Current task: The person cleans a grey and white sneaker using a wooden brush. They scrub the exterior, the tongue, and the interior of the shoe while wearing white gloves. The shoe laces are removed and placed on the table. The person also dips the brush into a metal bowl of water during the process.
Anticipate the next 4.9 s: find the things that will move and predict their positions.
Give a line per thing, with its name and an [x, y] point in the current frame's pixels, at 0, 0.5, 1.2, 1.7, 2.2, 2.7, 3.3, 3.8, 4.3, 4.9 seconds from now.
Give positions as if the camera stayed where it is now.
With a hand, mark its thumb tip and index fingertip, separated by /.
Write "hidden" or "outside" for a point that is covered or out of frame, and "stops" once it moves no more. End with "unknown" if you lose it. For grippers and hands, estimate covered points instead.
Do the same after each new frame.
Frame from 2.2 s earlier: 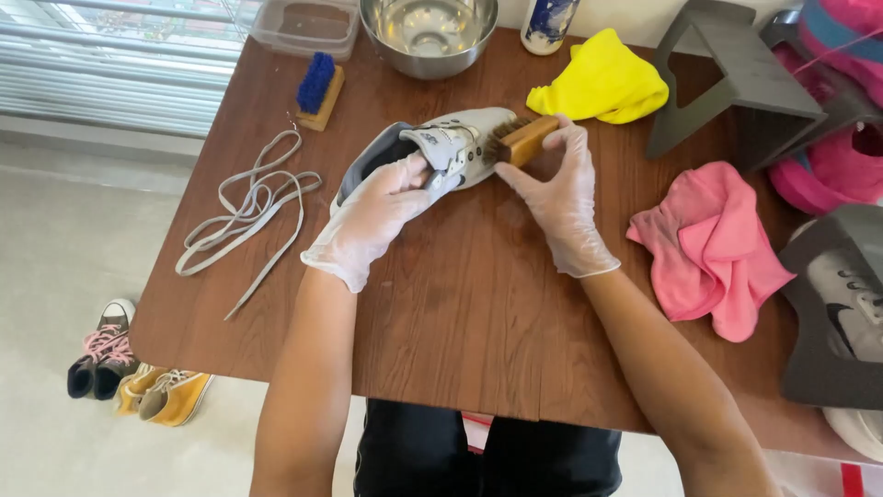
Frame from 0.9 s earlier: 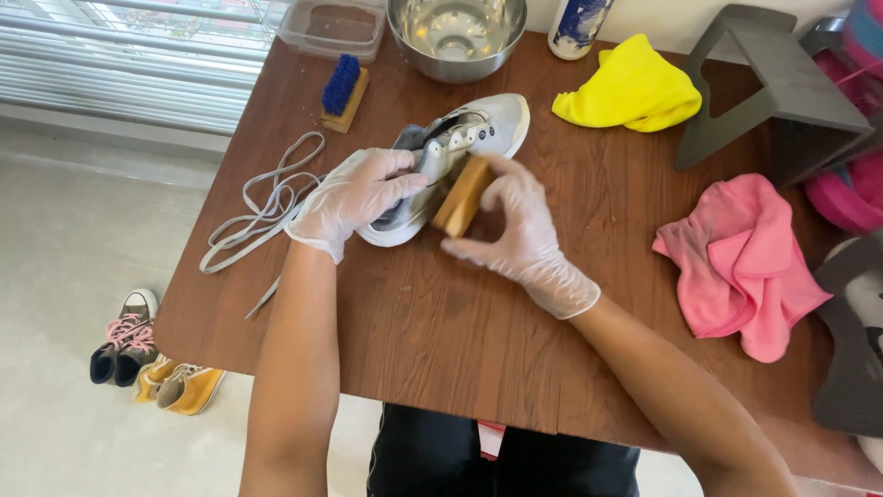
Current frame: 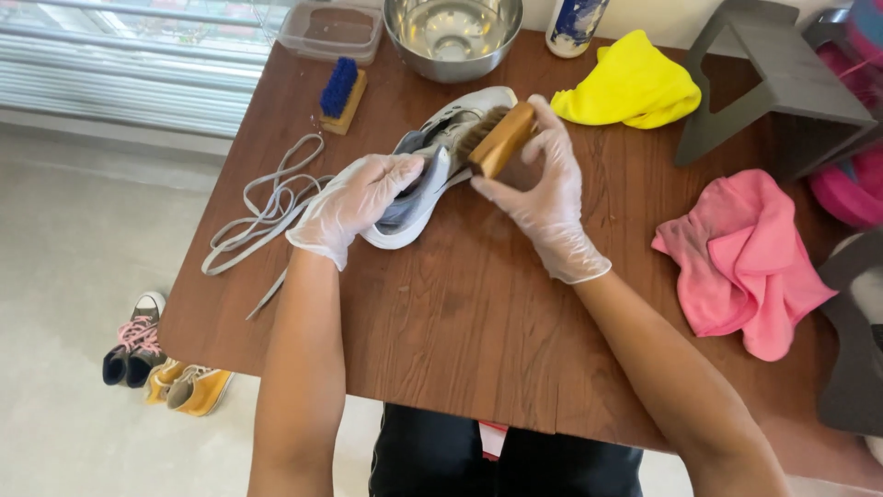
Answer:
grey and white sneaker: [435, 163] [437, 161] [433, 161] [432, 160] [438, 163] [447, 172] [459, 175] stops
wooden brush with brown bristles: [499, 139] [448, 196] [451, 185] [455, 196] [483, 176] [532, 190] [493, 227] [515, 237] [509, 230] [504, 235]
left hand: [408, 166]/[421, 182] [409, 160]/[419, 193] [414, 159]/[429, 187] [410, 145]/[441, 157] [432, 138]/[460, 151] [463, 215]/[453, 212] [482, 161]/[489, 202] [466, 159]/[495, 193] [468, 162]/[498, 195] [478, 169]/[495, 209]
right hand: [471, 183]/[528, 160] [430, 249]/[476, 213] [425, 229]/[475, 198] [435, 245]/[482, 218] [459, 220]/[504, 196] [516, 234]/[564, 214] [471, 282]/[525, 259] [494, 284]/[550, 261] [485, 282]/[543, 258] [487, 287]/[539, 263]

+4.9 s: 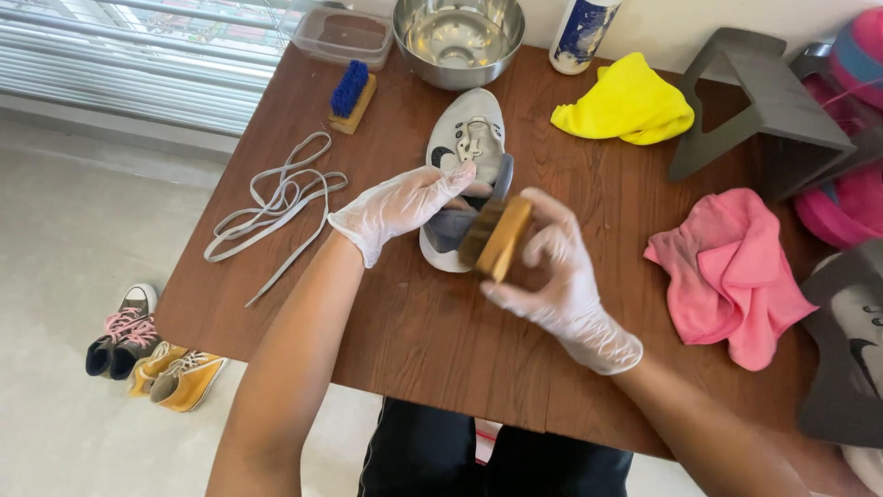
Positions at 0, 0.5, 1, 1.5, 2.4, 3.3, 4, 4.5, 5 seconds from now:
grey and white sneaker: [465, 177] [464, 180] [469, 180] [455, 203] [460, 216] [458, 199] [459, 194] [451, 195] [471, 201]
wooden brush with brown bristles: [499, 236] [529, 203] [536, 224] [573, 211] [617, 179] [617, 172] [524, 213] [562, 183] [569, 176]
left hand: [478, 171]/[492, 212] [490, 172]/[496, 222] [478, 197]/[480, 210] [510, 269]/[481, 253] [449, 256]/[462, 228] [484, 203]/[477, 204] [483, 184]/[473, 199] [480, 181]/[466, 203] [492, 179]/[480, 212]
right hand: [481, 285]/[533, 265] [512, 256]/[559, 223] [526, 279]/[573, 241] [558, 257]/[608, 234] [592, 219]/[643, 216] [590, 201]/[641, 199] [493, 252]/[539, 233] [530, 216]/[578, 214] [542, 206]/[591, 206]

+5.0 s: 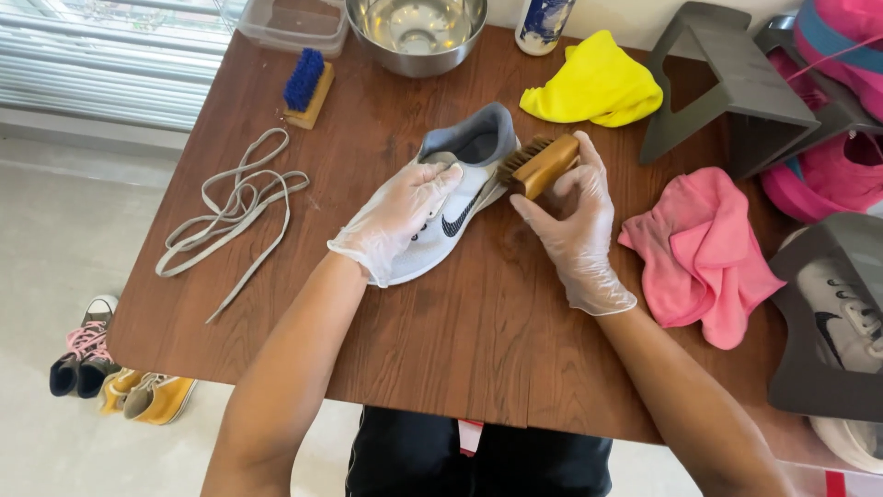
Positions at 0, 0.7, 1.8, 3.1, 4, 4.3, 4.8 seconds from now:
grey and white sneaker: [441, 196] [431, 206] [432, 209] [448, 203] [435, 201] [443, 207] [445, 215]
wooden brush with brown bristles: [541, 166] [495, 199] [496, 206] [430, 290] [438, 280] [468, 250] [482, 252]
left hand: [461, 172]/[451, 207] [471, 147]/[492, 150] [482, 127]/[502, 151] [411, 129]/[485, 138] [418, 179]/[413, 181] [430, 188]/[426, 191] [488, 161]/[475, 168]
right hand: [515, 198]/[564, 196] [461, 236]/[511, 222] [468, 252]/[520, 229] [421, 337]/[470, 309] [421, 330]/[464, 296] [448, 293]/[495, 268] [469, 305]/[513, 270]

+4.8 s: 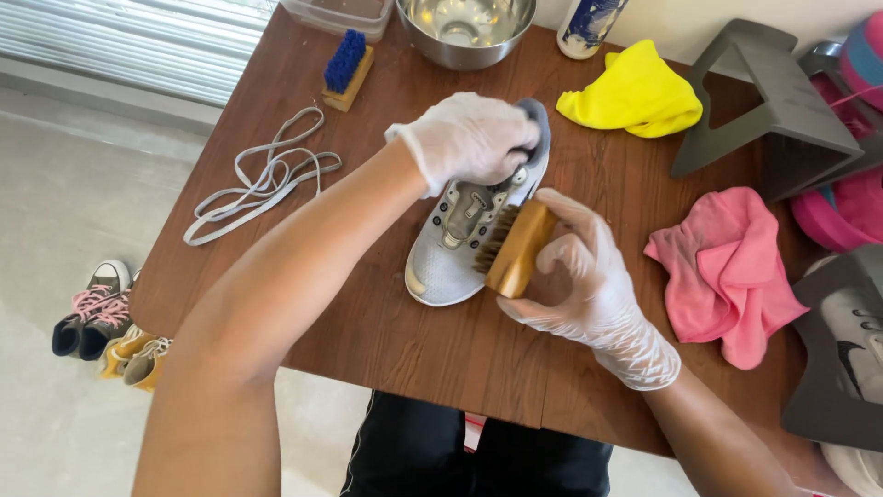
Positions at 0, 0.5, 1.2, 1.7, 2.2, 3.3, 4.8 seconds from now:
grey and white sneaker: [476, 207] [485, 209] [479, 207] [498, 209] [504, 206] [515, 209] [529, 210]
wooden brush with brown bristles: [517, 247] [552, 221] [538, 162] [523, 181] [525, 206] [538, 236] [544, 173]
left hand: [527, 156]/[511, 162] [524, 159]/[498, 164] [506, 152]/[468, 166] [522, 132]/[487, 158] [544, 139]/[511, 170] [538, 142]/[537, 165] [554, 132]/[535, 167]
right hand: [498, 299]/[549, 267] [528, 272]/[581, 243] [522, 219]/[575, 197] [526, 239]/[565, 212] [542, 250]/[562, 234] [563, 272]/[580, 278] [547, 224]/[574, 205]

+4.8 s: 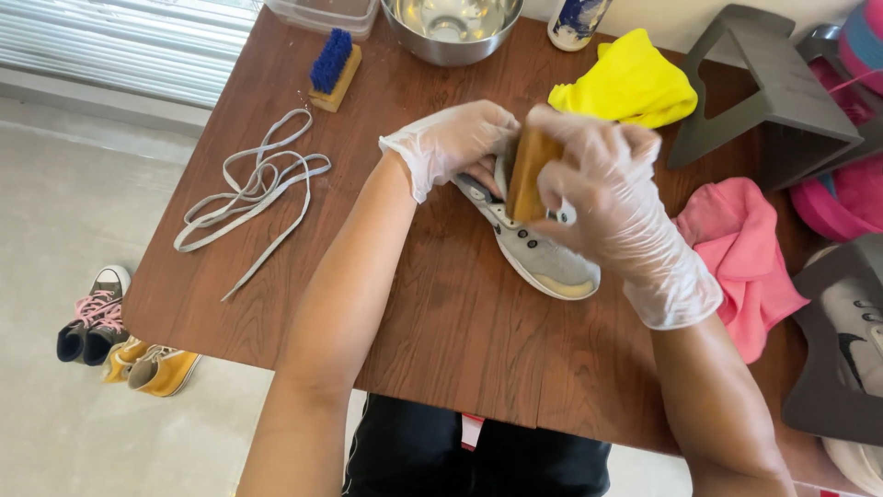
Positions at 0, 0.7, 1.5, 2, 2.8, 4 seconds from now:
wooden brush with brown bristles: [531, 171] [543, 160] [532, 182] [543, 150] [528, 195] [560, 253]
left hand: [540, 129]/[522, 165] [516, 146]/[518, 159] [529, 133]/[515, 159] [533, 131]/[530, 162] [531, 132]/[525, 159] [539, 140]/[536, 146]
right hand: [537, 223]/[562, 204] [538, 210]/[579, 201] [531, 233]/[569, 210] [533, 204]/[574, 192] [531, 252]/[568, 225] [597, 300]/[586, 264]

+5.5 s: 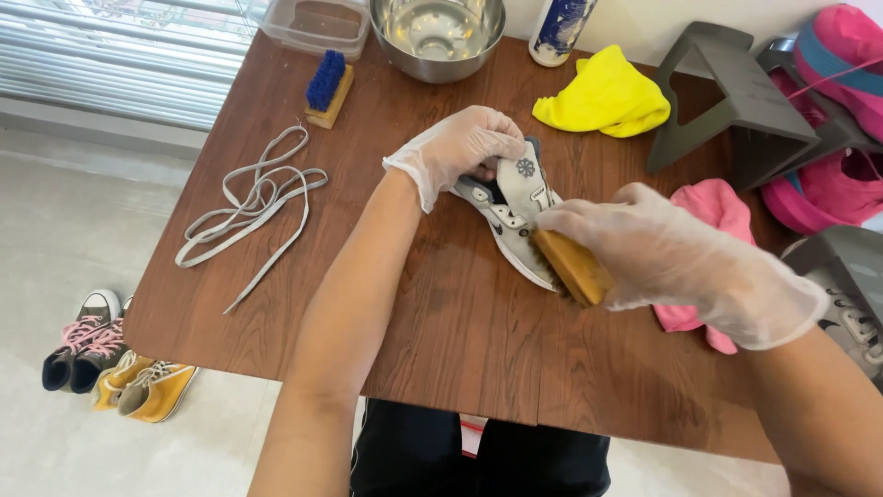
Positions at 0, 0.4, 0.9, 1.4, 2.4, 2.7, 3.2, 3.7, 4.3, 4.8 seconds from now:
grey and white sneaker: [517, 210] [517, 207] [502, 223] [508, 223] [518, 220] [518, 222] [520, 224] [512, 224] [507, 224] [508, 200]
wooden brush with brown bristles: [568, 265] [601, 199] [574, 204] [575, 221] [570, 234] [561, 264] [570, 273] [573, 196] [584, 259] [610, 228]
left hand: [525, 151]/[520, 152] [521, 167]/[506, 178] [497, 179]/[518, 189] [525, 166]/[524, 171] [521, 171]/[588, 160] [516, 165]/[584, 143] [543, 179]/[578, 143] [529, 170]/[494, 168] [498, 130]/[514, 108] [442, 205]/[425, 213]
right hand: [602, 300]/[533, 227] [618, 257]/[614, 152] [590, 259]/[584, 155] [588, 272]/[576, 173] [587, 291]/[577, 185] [587, 319]/[541, 215] [596, 327]/[550, 228] [573, 258]/[587, 141] [605, 312]/[577, 211] [630, 288]/[614, 179]

